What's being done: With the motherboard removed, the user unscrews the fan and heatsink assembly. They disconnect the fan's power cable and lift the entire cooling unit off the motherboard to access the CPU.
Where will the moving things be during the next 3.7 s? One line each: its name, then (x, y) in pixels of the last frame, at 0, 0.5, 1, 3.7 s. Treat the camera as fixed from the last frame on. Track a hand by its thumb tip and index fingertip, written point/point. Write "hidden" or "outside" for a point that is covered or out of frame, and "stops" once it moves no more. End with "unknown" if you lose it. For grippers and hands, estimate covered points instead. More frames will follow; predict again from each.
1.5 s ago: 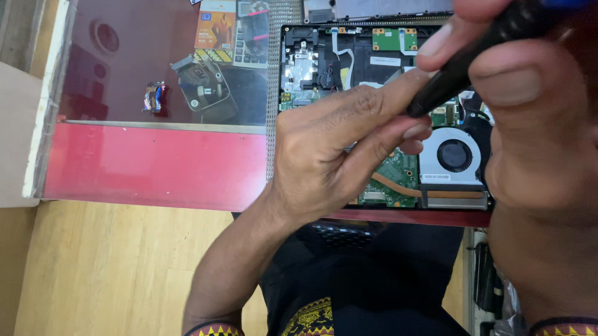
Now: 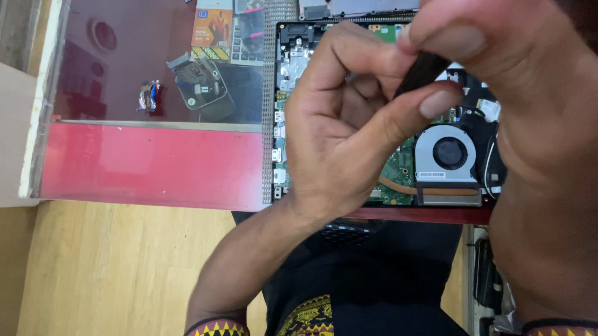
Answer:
black-handled screwdriver: (427, 67) (456, 49) (441, 55) (359, 89)
left hand: (441, 105)/(401, 83) (419, 107)/(448, 84) (443, 98)/(406, 86) (312, 165)/(316, 148)

